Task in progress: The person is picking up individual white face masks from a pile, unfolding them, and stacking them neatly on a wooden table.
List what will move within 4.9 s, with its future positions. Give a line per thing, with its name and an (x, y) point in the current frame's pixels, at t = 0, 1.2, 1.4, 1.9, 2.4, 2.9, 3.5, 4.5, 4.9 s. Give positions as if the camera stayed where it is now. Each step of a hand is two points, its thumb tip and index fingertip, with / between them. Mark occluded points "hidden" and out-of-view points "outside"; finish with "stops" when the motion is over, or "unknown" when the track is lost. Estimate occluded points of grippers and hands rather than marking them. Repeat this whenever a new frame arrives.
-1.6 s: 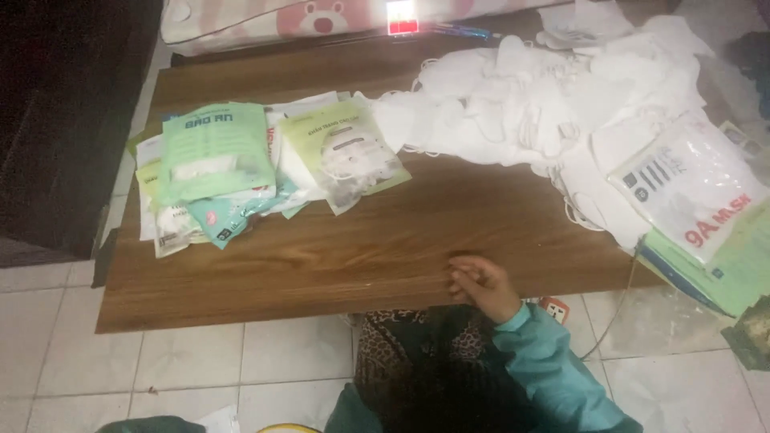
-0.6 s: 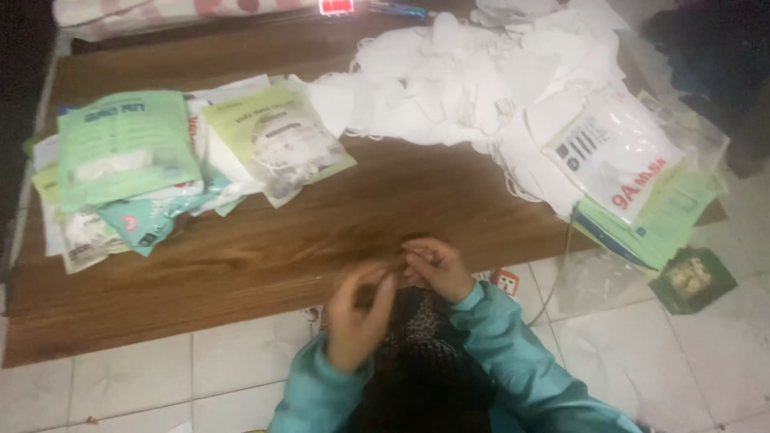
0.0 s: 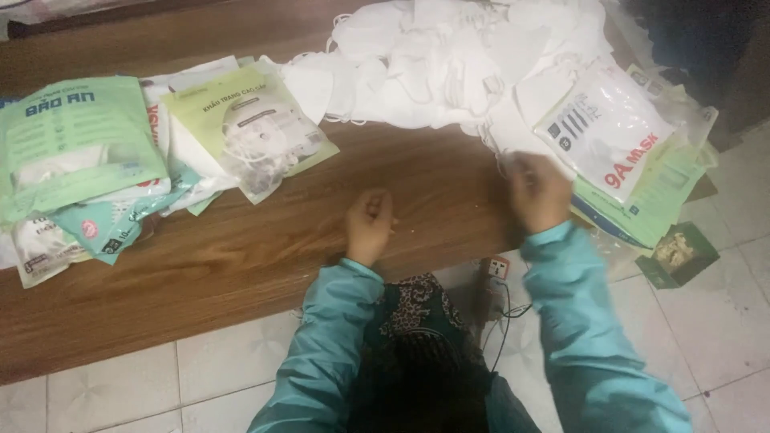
yellow-green mask packet: (250, 129) (250, 129) (250, 129) (250, 129) (250, 129) (299, 131) stops
bunch of white face masks: (320, 87) (320, 87) (314, 85) (316, 85) (394, 148) (406, 148) (418, 147) stops
left hand: (390, 198)/(388, 193) (382, 193)/(384, 191) (383, 195)/(386, 192) (388, 200)/(393, 196) (372, 187)/(372, 181) (353, 179)/(336, 151) (352, 161)/(346, 145) (359, 229)/(362, 225) (355, 224)/(361, 220)
right hand: (513, 170)/(516, 155) (374, 105)/(377, 77) (335, 81)/(360, 60) (325, 88)/(357, 42) (440, 135)/(452, 74) (409, 191)/(430, 147) (424, 181)/(459, 145) (433, 187)/(470, 156) (445, 180)/(453, 169)

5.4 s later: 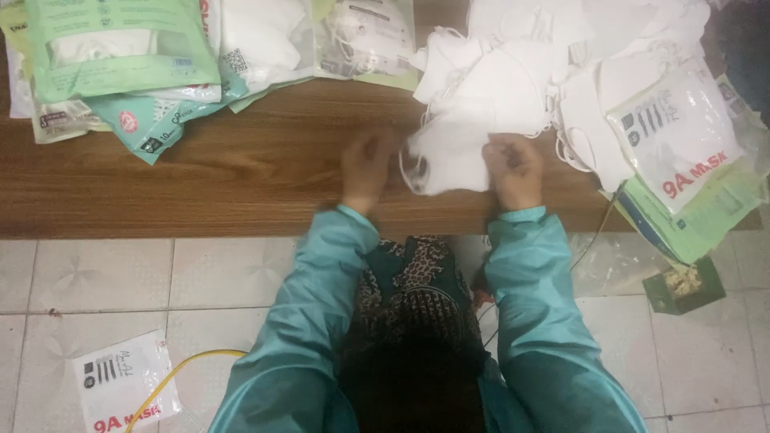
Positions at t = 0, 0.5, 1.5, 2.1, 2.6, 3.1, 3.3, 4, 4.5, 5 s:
stack of white face masks: (452, 154) (438, 156) (413, 165) (421, 170) (429, 157) (424, 162) (413, 159) (421, 167) (423, 164) (422, 159)
white face mask: hidden hidden hidden (456, 126) (511, 131) (524, 169) (468, 178) (421, 165) (423, 164) (422, 159)
white face mask: hidden hidden hidden hidden hidden hidden hidden hidden (457, 129) (502, 129)
left hand: (393, 133)/(394, 128) (429, 129)/(415, 115) (386, 129)/(390, 125) (401, 138)/(405, 133) (396, 132)/(400, 128) stops
right hand: (487, 141)/(495, 132) (467, 139)/(468, 134) (447, 144)/(471, 122) (454, 162)/(466, 137) (537, 139)/(552, 127) (532, 156)/(547, 122) (486, 163)/(504, 133) (435, 152)/(451, 133) (476, 149)/(492, 137) (540, 125)/(549, 124)

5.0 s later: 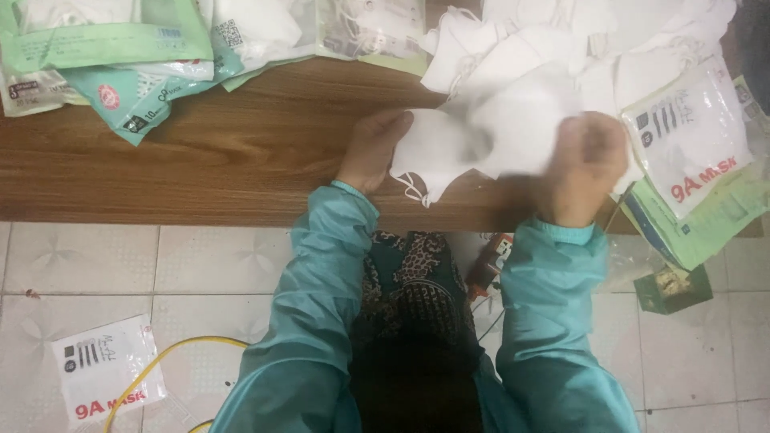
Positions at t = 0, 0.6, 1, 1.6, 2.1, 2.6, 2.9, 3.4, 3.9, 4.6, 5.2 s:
white face mask: (523, 123) (430, 154) (433, 152) (435, 150) hidden hidden hidden hidden hidden hidden hidden
white face mask: hidden hidden (496, 105) (530, 115) (440, 161) (432, 154) (439, 154) (438, 151) hidden hidden hidden
white face mask: hidden hidden hidden hidden (517, 80) (517, 80) (517, 78) (543, 87) (438, 150) stops
right hand: (565, 121)/(574, 121) (455, 134)/(462, 128) (488, 127)/(499, 119) (571, 129)/(573, 126) (464, 143)/(470, 135) (473, 128)/(474, 119) (519, 110)/(548, 88) (575, 103)/(584, 102) (467, 135)/(475, 131) (528, 105)/(555, 82) (535, 111)/(554, 96)

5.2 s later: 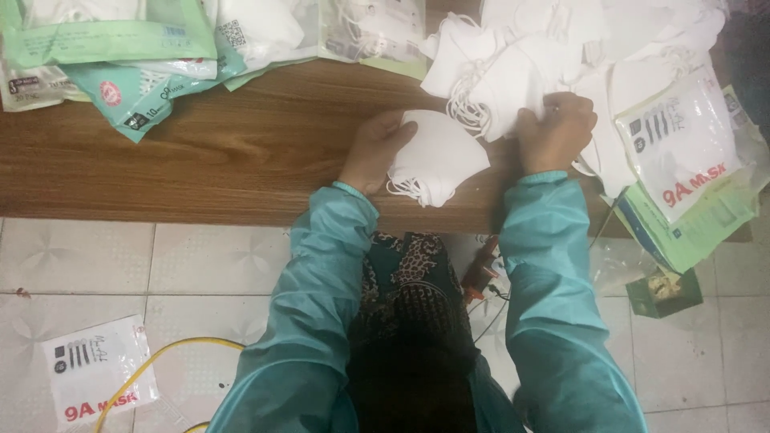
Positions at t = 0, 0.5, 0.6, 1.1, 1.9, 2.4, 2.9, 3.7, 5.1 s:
white face mask: (515, 84) (542, 102) (508, 126) (436, 154) (438, 155) (437, 155) (430, 154) hidden hidden
white face mask: hidden hidden hidden (515, 85) (513, 82) (511, 86) (507, 116) (432, 155) hidden
left hand: (421, 124)/(418, 115) (416, 123)/(417, 115) (419, 123)/(415, 112) (411, 115)/(415, 112) (422, 126)/(416, 113) (420, 123)/(418, 114) (417, 125)/(419, 115) (421, 126)/(417, 114) (404, 116)/(413, 113)
right hand: (531, 116)/(549, 101) (577, 107)/(588, 110) (545, 120)/(559, 117) (467, 139)/(473, 136) (532, 115)/(549, 101) (532, 113)/(544, 102) (536, 117)/(543, 107) (463, 137)/(470, 130) (446, 148)/(459, 144)

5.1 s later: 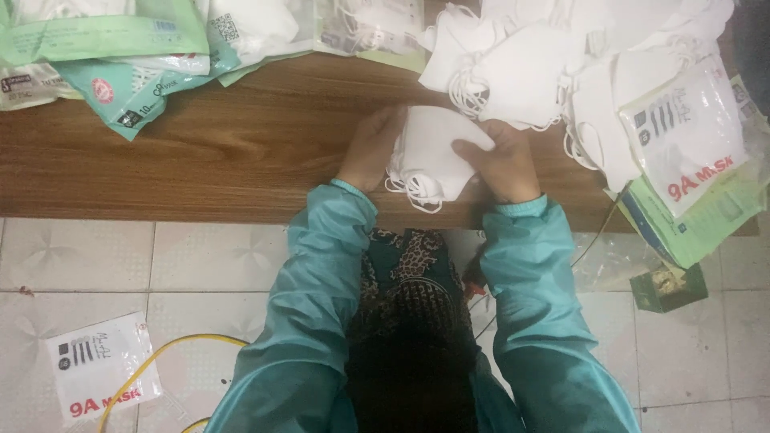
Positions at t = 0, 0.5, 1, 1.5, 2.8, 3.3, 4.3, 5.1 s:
stack of white face masks: (436, 152) (439, 151) (441, 151) (440, 151) (438, 154) (434, 152) (431, 155) (452, 138)
white face mask: hidden hidden hidden hidden hidden hidden (532, 77) (521, 149)
left hand: (404, 110)/(413, 107) (423, 125)/(419, 112) (416, 126)/(421, 113) (416, 126)/(422, 113) (415, 124)/(419, 121) (416, 124)/(412, 120) (410, 112)/(413, 121) (441, 94)/(433, 96)
right hand: (447, 143)/(460, 138) (520, 103)/(547, 86) (520, 109)/(561, 77) (523, 109)/(559, 78) (476, 138)/(488, 125) (470, 146)/(489, 133) (467, 145)/(476, 144) (538, 156)/(534, 148)

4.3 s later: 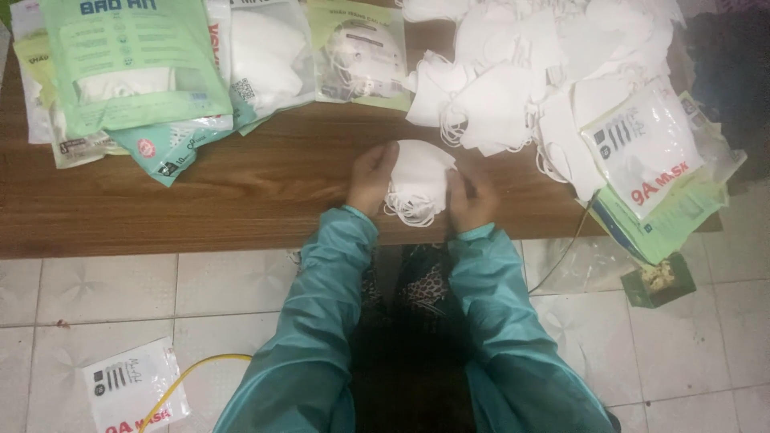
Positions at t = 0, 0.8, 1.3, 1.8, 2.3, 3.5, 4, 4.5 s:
stack of white face masks: (420, 178) (438, 162) (435, 146) (435, 146) (431, 161) (419, 200) (415, 202) (424, 201)
white face mask: (498, 108) (496, 168) (439, 189) (405, 194) (358, 198) (406, 198) (414, 201) (426, 200)
left hand: (399, 144)/(403, 150) (425, 126)/(419, 127) (400, 163)/(407, 163) (370, 188)/(376, 185) (312, 182)/(325, 181) (377, 180)/(387, 175) (388, 190)/(394, 178) (404, 202)/(389, 176)
right hand: (450, 168)/(458, 166) (512, 172)/(509, 166) (481, 184)/(479, 183) (452, 186)/(464, 175) (426, 180)/(453, 143) (436, 203)/(445, 180) (412, 206)/(421, 188) (432, 195)/(441, 175)

